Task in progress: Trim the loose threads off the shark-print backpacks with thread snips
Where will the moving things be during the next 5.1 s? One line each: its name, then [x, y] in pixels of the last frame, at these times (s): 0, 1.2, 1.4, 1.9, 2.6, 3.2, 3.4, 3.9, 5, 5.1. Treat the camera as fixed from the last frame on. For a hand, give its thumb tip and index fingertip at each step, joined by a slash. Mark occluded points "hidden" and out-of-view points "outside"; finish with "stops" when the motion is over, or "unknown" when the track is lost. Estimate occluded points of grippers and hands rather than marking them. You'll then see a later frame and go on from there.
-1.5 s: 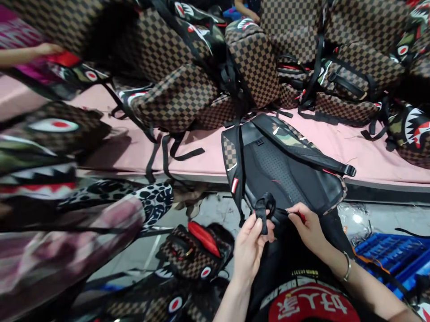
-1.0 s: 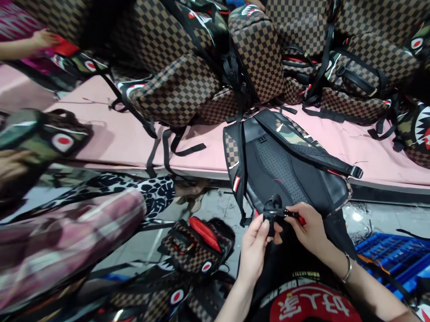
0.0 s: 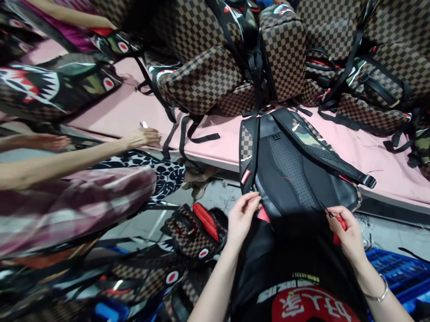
checkered shark-print backpack with black back panel: [298, 170] [291, 177] [292, 178] [295, 179] [293, 174] [292, 173] [291, 173] [292, 175] [301, 177] [302, 176]
red-handled thread snips: [337, 219] [372, 180] [374, 182] [305, 239] [328, 197] [322, 188] [321, 190] [313, 191] [314, 194] [318, 191]
left hand: [257, 199]/[257, 193] [273, 220]/[274, 231] [271, 213]/[272, 211] [240, 185]/[238, 183] [294, 181]/[294, 186] [284, 177]/[285, 174] [292, 189]/[289, 185] [294, 190]/[294, 195] [294, 219]/[281, 199] [295, 216]/[285, 199]
right hand: [328, 218]/[327, 212] [366, 183]/[365, 174] [363, 185]/[359, 178] [306, 237]/[296, 232] [325, 199]/[322, 190] [318, 187]/[317, 186] [317, 190]/[316, 188] [312, 192]/[312, 191] [300, 197]/[301, 203] [304, 197]/[307, 203]

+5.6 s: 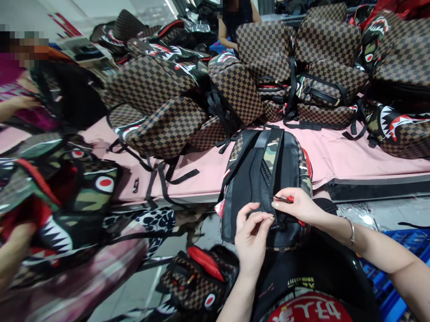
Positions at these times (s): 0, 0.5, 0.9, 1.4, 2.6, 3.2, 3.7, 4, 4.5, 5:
checkered shark-print backpack with black back panel: [267, 186] [266, 185] [267, 187] [261, 188] [260, 186] [258, 186] [258, 186] [258, 185] [257, 185] [259, 199]
red-handled thread snips: [284, 199] [290, 211] [292, 211] [301, 208] [294, 204] [284, 206] [286, 202] [280, 205] [287, 211] [296, 208]
left hand: [269, 219]/[271, 217] [268, 217]/[270, 219] [266, 217]/[269, 222] [244, 214]/[258, 225] [260, 198]/[261, 201] [263, 199]/[264, 202] [264, 199]/[263, 202] [264, 199]/[264, 201] [260, 199]/[259, 204] [256, 202]/[255, 206]
right hand: [271, 206]/[274, 206] [293, 212]/[295, 212] [293, 212]/[295, 213] [294, 216]/[292, 211] [292, 205]/[289, 202] [283, 210]/[281, 206] [287, 202]/[285, 200] [282, 207]/[282, 206] [282, 215]/[277, 208] [287, 211]/[291, 210]

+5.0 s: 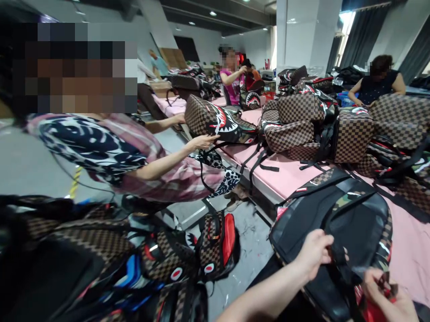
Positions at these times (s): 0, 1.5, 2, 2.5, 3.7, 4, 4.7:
checkered shark-print backpack with black back panel: [336, 237] [345, 223] [348, 225] [350, 227] [344, 222] stops
red-handled thread snips: [378, 286] [346, 259] [352, 256] [358, 254] [372, 271] [376, 273] [384, 298]
left hand: [334, 237]/[326, 239] [344, 240]/[338, 242] unknown
right hand: [364, 278]/[365, 281] [357, 253]/[346, 248] unknown

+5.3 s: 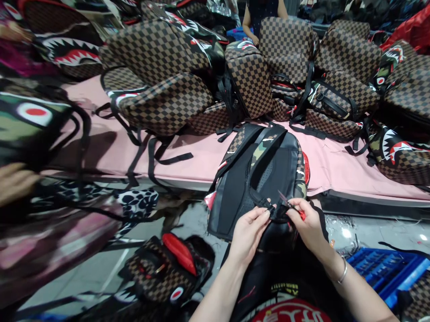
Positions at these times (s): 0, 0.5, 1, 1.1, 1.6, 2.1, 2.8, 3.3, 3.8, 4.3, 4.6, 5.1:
red-handled thread snips: [294, 207] [277, 215] [276, 215] [280, 214] [296, 220] [294, 226] [283, 212] [277, 203] [278, 198] [312, 210] [285, 240] [260, 259]
left hand: [271, 213]/[272, 212] [269, 219]/[267, 221] [266, 220]/[265, 221] [268, 222]/[268, 223] [269, 217]/[269, 220] [270, 217]/[271, 215] [270, 215]/[272, 216] [274, 217]/[270, 216] [274, 219]/[274, 213] [224, 225]/[229, 223] [210, 238]/[208, 239] [223, 242]/[225, 247]
right hand: [286, 211]/[285, 208] [271, 216]/[272, 216] [274, 214]/[273, 215] [276, 213]/[275, 214] [289, 224]/[288, 217] [285, 229]/[283, 225] [272, 214]/[274, 208] [271, 206]/[275, 211] [270, 204]/[276, 211] [299, 212]/[300, 211] [274, 246]/[276, 249] [257, 265]/[258, 272]

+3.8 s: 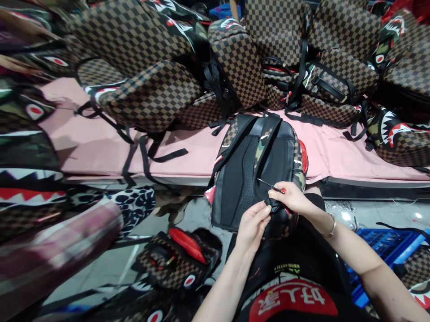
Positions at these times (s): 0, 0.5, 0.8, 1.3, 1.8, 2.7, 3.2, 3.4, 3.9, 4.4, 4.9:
checkered shark-print backpack with black back panel: [259, 173] [254, 177] [255, 177] [257, 177] [279, 164] [278, 166] [277, 165] [279, 166] [278, 164] [278, 164] [274, 164]
red-handled thread snips: [275, 188] [309, 198] [283, 228] [261, 246] [303, 222] [274, 231] [273, 227] [274, 228] [272, 228] [275, 229] [277, 231]
left hand: [272, 208]/[272, 202] [222, 217]/[228, 214] [211, 230]/[210, 231] [224, 232]/[226, 237] [260, 236]/[265, 235] [254, 236]/[257, 237] [253, 235]/[257, 236] [250, 234]/[254, 234] [255, 236]/[259, 237] [254, 235]/[257, 236] [246, 237]/[254, 239]
right hand: [268, 193]/[274, 200] [296, 200]/[297, 199] [273, 234]/[275, 237] [258, 251]/[260, 257] [301, 225]/[300, 216] [274, 232]/[277, 233] [272, 229]/[276, 231] [275, 230]/[277, 231] [272, 230]/[274, 228] [274, 230]/[276, 228] [274, 234]/[276, 231]

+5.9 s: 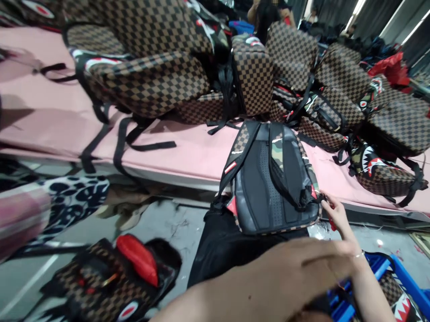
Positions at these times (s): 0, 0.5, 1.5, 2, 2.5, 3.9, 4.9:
checkered shark-print backpack with black back panel: [274, 179] [274, 183] [278, 187] [277, 189] [273, 198] [292, 198] [292, 198]
red-handled thread snips: [330, 209] [337, 260] [301, 256] hidden hidden [302, 170] [285, 172]
left hand: [338, 311]/[336, 249] [326, 285]/[328, 243] [219, 220]/[221, 238] [220, 186]/[221, 182] [250, 145]/[249, 151] [272, 222]/[278, 214] [275, 226]/[282, 216]
right hand: [322, 201]/[322, 191] [319, 257]/[324, 263] [291, 258]/[295, 264] unknown

